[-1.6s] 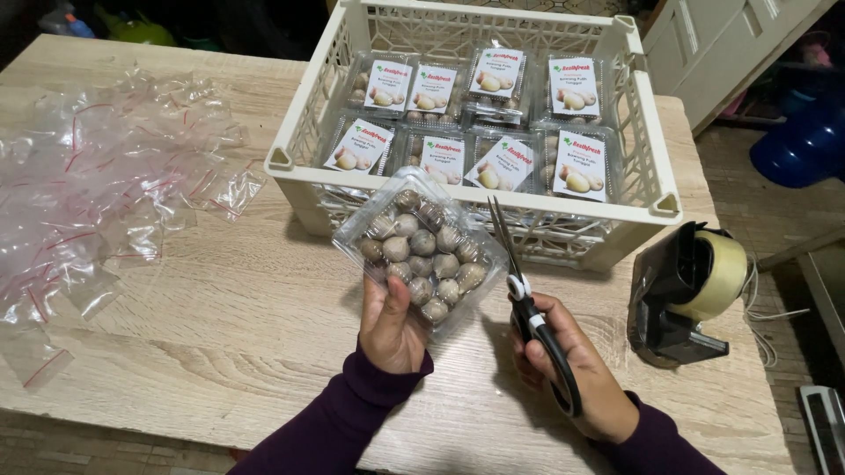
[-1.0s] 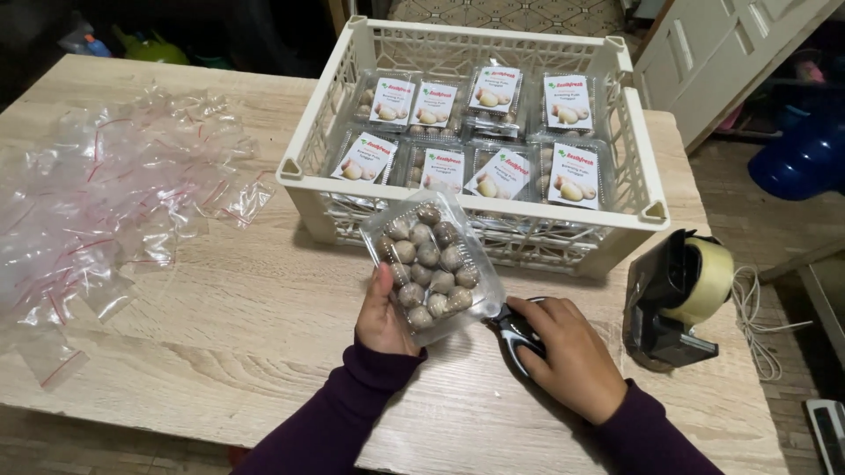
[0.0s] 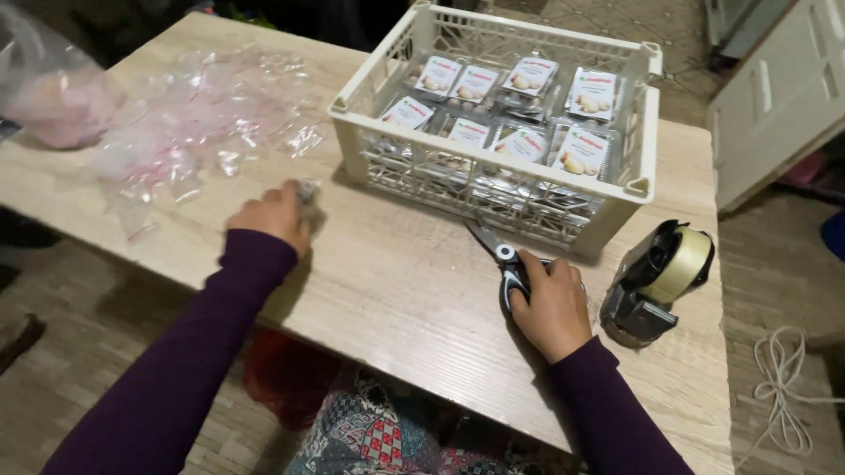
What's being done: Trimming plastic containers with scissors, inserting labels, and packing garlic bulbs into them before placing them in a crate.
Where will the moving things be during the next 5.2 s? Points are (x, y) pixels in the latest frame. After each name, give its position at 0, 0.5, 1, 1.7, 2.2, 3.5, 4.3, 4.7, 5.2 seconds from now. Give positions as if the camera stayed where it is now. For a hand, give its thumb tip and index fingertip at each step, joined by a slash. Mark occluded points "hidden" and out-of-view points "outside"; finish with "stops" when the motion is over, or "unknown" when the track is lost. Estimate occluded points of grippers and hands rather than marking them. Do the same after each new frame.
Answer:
clear labeled garlic container: (304, 198) (307, 241) (299, 251) (291, 233) (282, 233) stops
clear labeled garlic container: (475, 86) (475, 86) (475, 86) (475, 86) hidden (458, 324) (443, 304) stops
left hand: (311, 230)/(296, 192) (379, 275)/(373, 260) (384, 228)/(328, 190) (315, 265)/(326, 240) (510, 66)/(500, 70) (444, 314)/(445, 290) (491, 275)/(488, 278) (492, 263)/(491, 268) (494, 270)/(488, 270)
right hand: (517, 293)/(526, 256) (518, 289)/(516, 253) (519, 285)/(517, 259) (515, 289)/(512, 267) (513, 287)/(509, 265) (532, 271)/(524, 261) (500, 295)/(497, 295) (502, 287)/(500, 293) (502, 284)/(499, 289)

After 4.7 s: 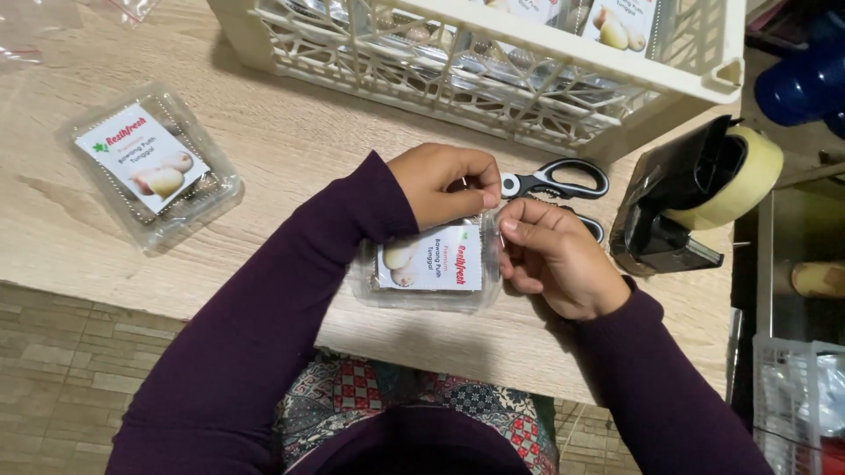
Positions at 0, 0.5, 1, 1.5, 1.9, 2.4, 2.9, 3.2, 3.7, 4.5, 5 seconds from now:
left hand: (492, 199)/(488, 203) (495, 210)/(484, 207) (497, 210)/(491, 207) (500, 204)/(496, 208) (499, 209)/(496, 212) (488, 201)/(483, 205) (477, 187)/(478, 192) (482, 199)/(478, 205) (490, 215)/(487, 211) (482, 207)/(483, 208) (488, 218)/(486, 214)
right hand: (501, 225)/(497, 232) (501, 221)/(496, 226) (513, 218)/(503, 215) (502, 238)/(499, 232) (500, 246)/(503, 247) (505, 232)/(508, 237) (531, 214)/(531, 240) (509, 231)/(516, 214) (501, 226)/(493, 225) (494, 226)/(493, 195) (491, 223)/(492, 221)

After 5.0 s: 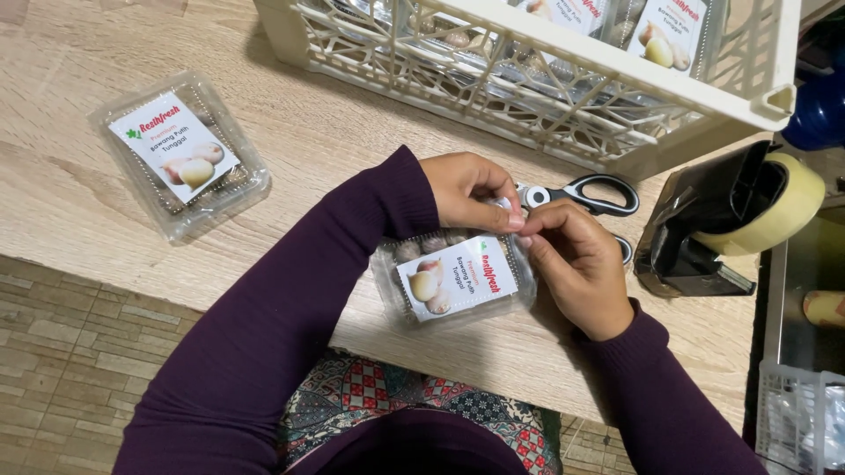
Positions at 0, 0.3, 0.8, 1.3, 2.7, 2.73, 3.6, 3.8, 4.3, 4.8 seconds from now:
clear labeled garlic container: (454, 274) (452, 276) (450, 274) (450, 278) (437, 256) (437, 258) (441, 283) (439, 283) (426, 271) (452, 253)
left hand: (517, 228)/(514, 224) (516, 234)/(513, 228) (517, 229)/(513, 226) (517, 237)/(515, 234) (497, 204)/(495, 203) (498, 205)/(496, 204) (504, 248)/(504, 253) (499, 247)/(504, 256) (480, 221)/(482, 228) (497, 191)/(503, 192)
right hand: (520, 234)/(521, 232) (524, 240)/(522, 242) (529, 249)/(529, 221) (520, 252)/(522, 263) (553, 227)/(551, 243) (544, 232)/(548, 239) (533, 254)/(546, 258) (533, 264)/(540, 285) (579, 260)/(570, 272) (563, 235)/(568, 220)

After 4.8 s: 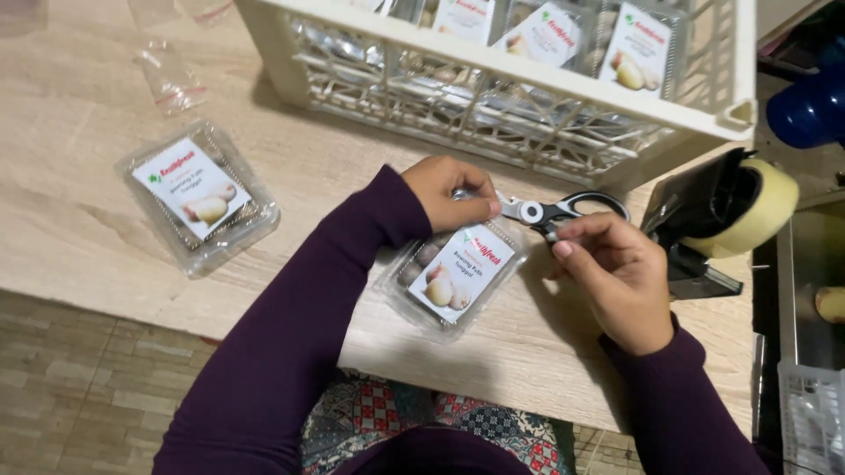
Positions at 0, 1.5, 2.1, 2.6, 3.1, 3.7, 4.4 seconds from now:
clear labeled garlic container: (453, 272) (474, 286) (474, 286) (474, 286) (474, 286) (474, 286) (455, 261)
left hand: (491, 211)/(497, 211) (559, 217)/(544, 216) (548, 219)/(541, 215) (579, 251)/(557, 236) (586, 256)/(569, 222) (553, 199)/(557, 187) (428, 137)/(457, 131)
right hand: (557, 248)/(560, 234) (559, 243)/(558, 222) (562, 250)/(548, 201) (567, 248)/(563, 249) (572, 250)/(571, 244) (603, 231)/(568, 216) (523, 236)/(527, 232)

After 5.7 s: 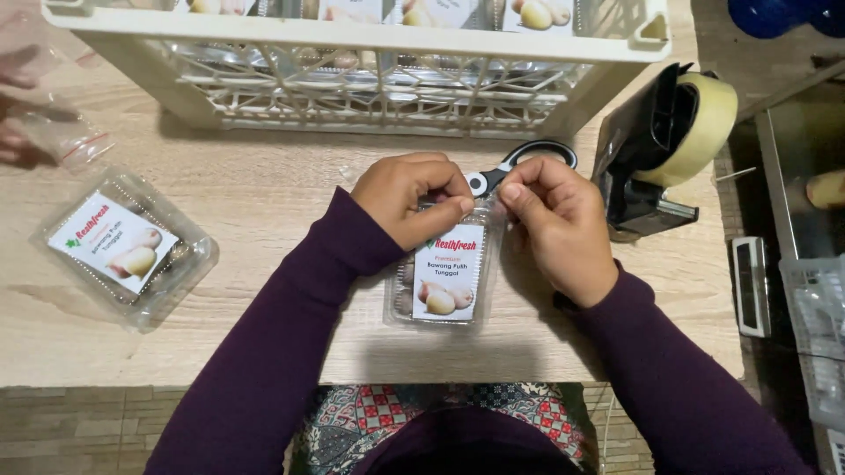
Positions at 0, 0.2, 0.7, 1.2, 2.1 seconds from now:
clear labeled garlic container: (445, 264) (453, 267) (442, 268) (456, 266) (427, 278)
right hand: (502, 187)/(501, 192) (508, 185)/(504, 190) (485, 207)/(488, 186) (503, 191)/(496, 194) (491, 205)/(488, 200)

